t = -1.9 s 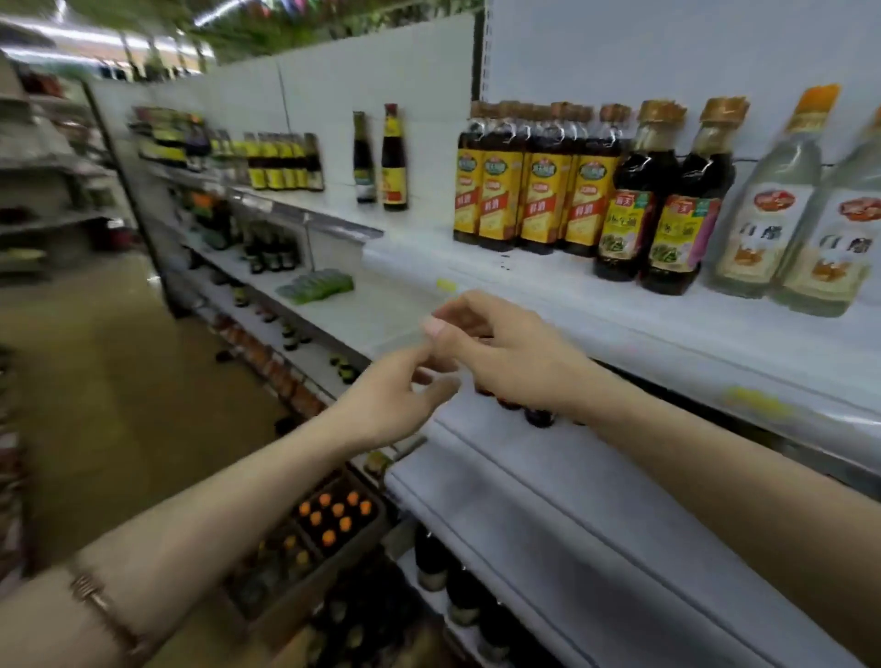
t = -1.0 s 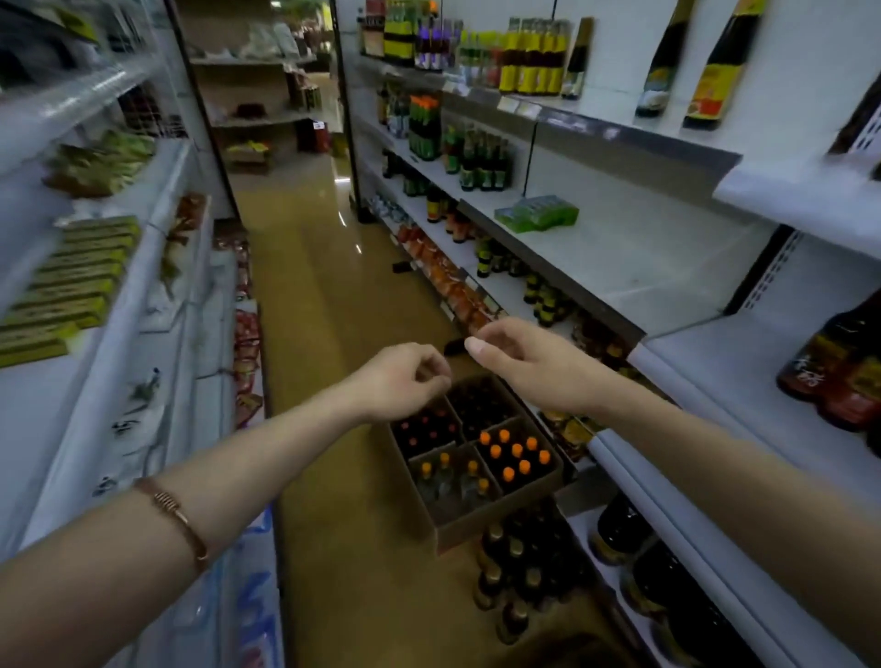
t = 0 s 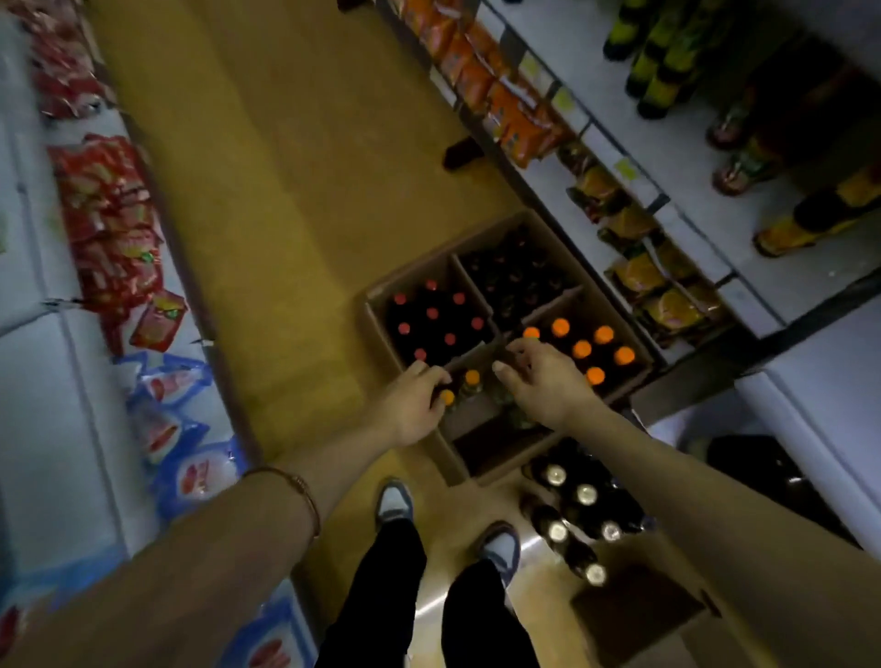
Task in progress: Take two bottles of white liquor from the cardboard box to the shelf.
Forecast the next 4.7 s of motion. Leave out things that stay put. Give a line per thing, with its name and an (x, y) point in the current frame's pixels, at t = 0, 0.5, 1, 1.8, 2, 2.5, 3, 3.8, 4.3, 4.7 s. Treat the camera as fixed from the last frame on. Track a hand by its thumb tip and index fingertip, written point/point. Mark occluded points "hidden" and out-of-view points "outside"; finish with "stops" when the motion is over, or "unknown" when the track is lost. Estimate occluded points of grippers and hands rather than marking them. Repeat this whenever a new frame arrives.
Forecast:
clear bottle with orange cap: (447, 401) (447, 401) (446, 406) (456, 408) (461, 403) (504, 397) outside hidden hidden hidden
clear bottle with orange cap: (471, 386) (471, 386) (472, 382) (490, 382) (501, 376) (574, 386) outside hidden hidden hidden
left hand: (444, 392)/(448, 376) (447, 411)/(454, 381) (447, 412)/(458, 394) (474, 419)/(467, 412) (480, 400)/(474, 404) (566, 347)/(547, 375) unknown
right hand: (493, 360)/(506, 341) (473, 384)/(484, 366) (454, 382)/(465, 374) (472, 375)/(478, 365) (487, 364)/(488, 359) (580, 337)/(579, 350) unknown

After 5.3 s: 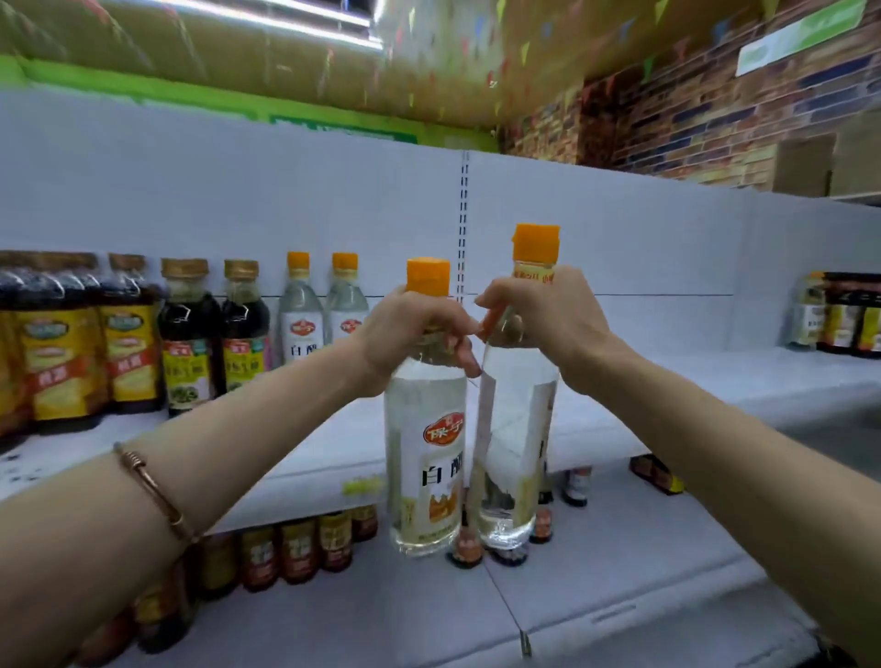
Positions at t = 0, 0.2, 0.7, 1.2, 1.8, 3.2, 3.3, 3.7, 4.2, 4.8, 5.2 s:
clear bottle with orange cap: (427, 420) (384, 352) (325, 343) (316, 351) (314, 353) (303, 346) (304, 346) (303, 346) (307, 341) (307, 341) hidden
clear bottle with orange cap: (516, 406) (463, 346) (400, 339) (389, 347) (389, 346) (354, 341) (354, 341) (354, 341) (355, 338) (355, 338) hidden
left hand: (475, 333)/(464, 350) (421, 276)/(410, 288) (346, 282)/(349, 290) (337, 286)/(342, 299) (351, 375)/(299, 306) (321, 376)/(290, 352) (320, 375)/(290, 353) (321, 376)/(291, 355) (311, 380)/(306, 372) (73, 614)/(76, 605) outside
right hand: (481, 294)/(496, 308) (436, 255)/(441, 263) (376, 278)/(382, 285) (362, 280)/(363, 300) (359, 323)/(378, 300) (339, 365)/(362, 334) (340, 364)/(362, 334) (340, 364)/(363, 334) (339, 351)/(352, 320) (46, 547)/(47, 527) unknown

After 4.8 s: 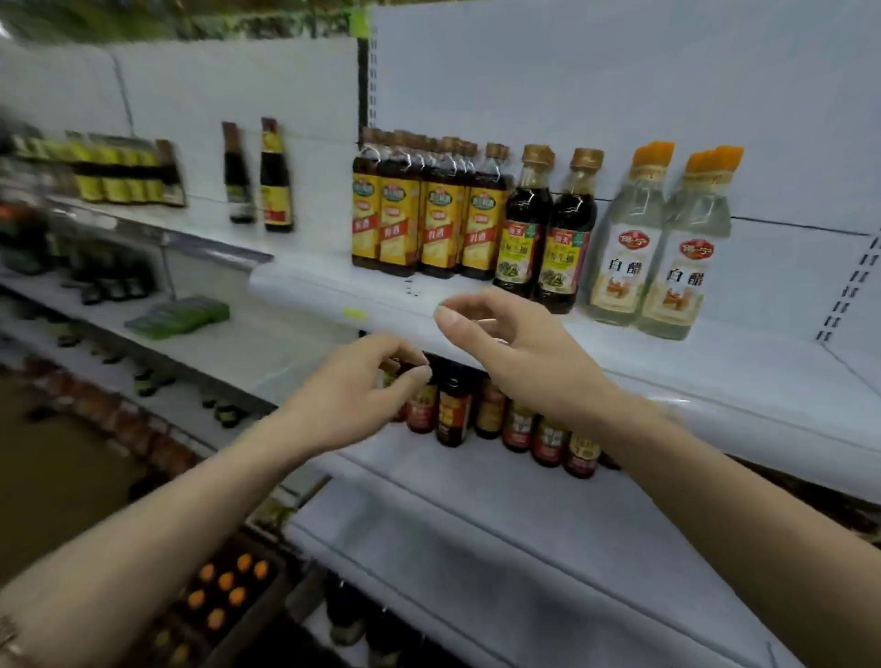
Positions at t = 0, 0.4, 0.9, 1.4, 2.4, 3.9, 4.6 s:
clear bottle with orange cap: hidden (161, 656) (161, 656) (161, 656) (161, 656) (155, 656) (105, 580)
clear bottle with orange cap: hidden outside outside outside outside outside (137, 580)
left hand: (431, 367)/(432, 365) (224, 421)/(229, 422) outside outside (129, 600)/(146, 581) (178, 648)/(176, 649) (146, 552)/(126, 571)
right hand: (437, 306)/(434, 302) (187, 353)/(196, 353) outside outside (147, 587)/(166, 579) outside/(166, 667) (138, 555)/(143, 567)

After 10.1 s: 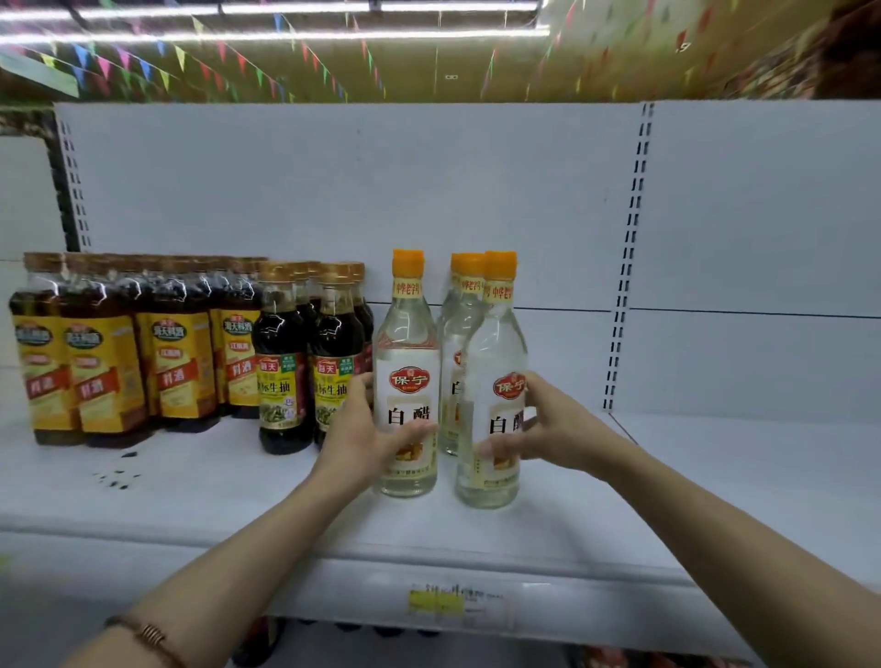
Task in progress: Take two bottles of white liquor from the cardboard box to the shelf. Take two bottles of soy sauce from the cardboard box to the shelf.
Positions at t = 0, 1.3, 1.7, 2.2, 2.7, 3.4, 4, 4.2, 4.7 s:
clear bottle with orange cap: (493, 393) (468, 380) (471, 387) stops
left hand: (432, 426)/(390, 378) (421, 412)/(381, 375) (384, 427)/(371, 427) (146, 644)/(153, 625) unknown
right hand: (476, 451)/(488, 390) (439, 424)/(487, 390) (419, 442)/(477, 396) (55, 639)/(134, 539) unknown

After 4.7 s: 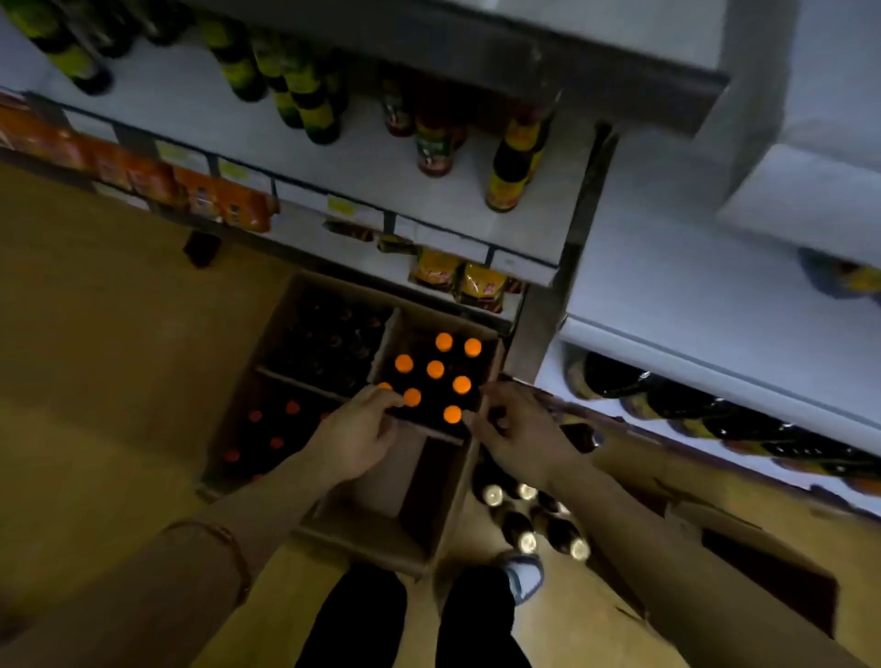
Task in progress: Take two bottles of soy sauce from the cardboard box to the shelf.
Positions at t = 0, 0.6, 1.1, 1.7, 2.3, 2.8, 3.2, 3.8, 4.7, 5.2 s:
soy sauce bottle with orange cap and label: (412, 401) (412, 401) (416, 407) (414, 412) (440, 397) (562, 498) hidden hidden hidden hidden
soy sauce bottle with orange cap and label: (452, 417) (452, 417) (438, 418) (468, 424) (523, 424) outside hidden hidden hidden hidden
left hand: (396, 418)/(403, 397) (420, 410)/(420, 378) (414, 414)/(428, 397) (432, 417)/(429, 403) (478, 340)/(466, 358) outside/(777, 371) unknown
right hand: (453, 410)/(474, 394) (447, 425)/(459, 402) (431, 421)/(434, 401) (451, 425)/(454, 407) (503, 385)/(520, 397) unknown

